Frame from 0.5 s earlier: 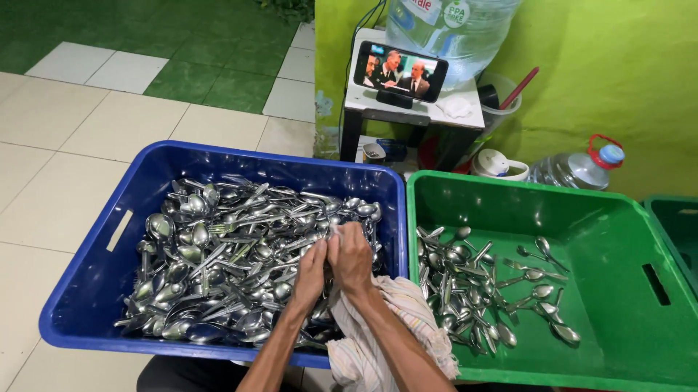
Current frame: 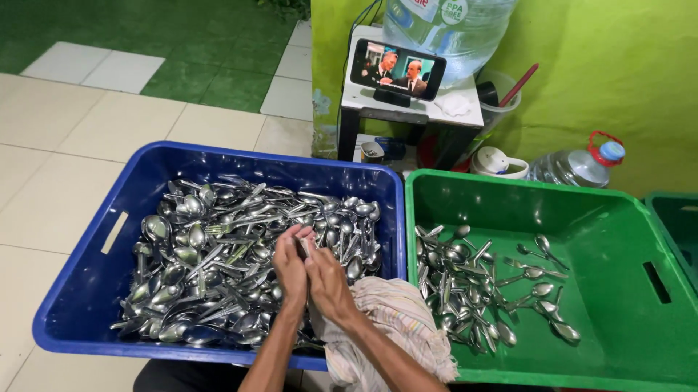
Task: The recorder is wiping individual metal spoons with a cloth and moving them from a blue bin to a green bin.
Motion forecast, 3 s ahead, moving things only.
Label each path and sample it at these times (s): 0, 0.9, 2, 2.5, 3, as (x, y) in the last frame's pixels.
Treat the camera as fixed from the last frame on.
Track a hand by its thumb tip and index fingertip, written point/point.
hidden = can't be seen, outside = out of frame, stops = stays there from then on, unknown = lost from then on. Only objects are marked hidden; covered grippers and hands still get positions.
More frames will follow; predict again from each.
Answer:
striped white cloth: (387, 330) (389, 333) (402, 341) (387, 304) (398, 347)
left hand: (289, 241)/(302, 227) (287, 240)/(297, 227) (457, 263)/(443, 259) (381, 290)/(373, 270) (383, 321)/(398, 285)
right hand: (308, 261)/(299, 256) (310, 258)/(302, 241) (318, 286)/(312, 272) (405, 210)/(392, 218) (431, 268)/(407, 233)

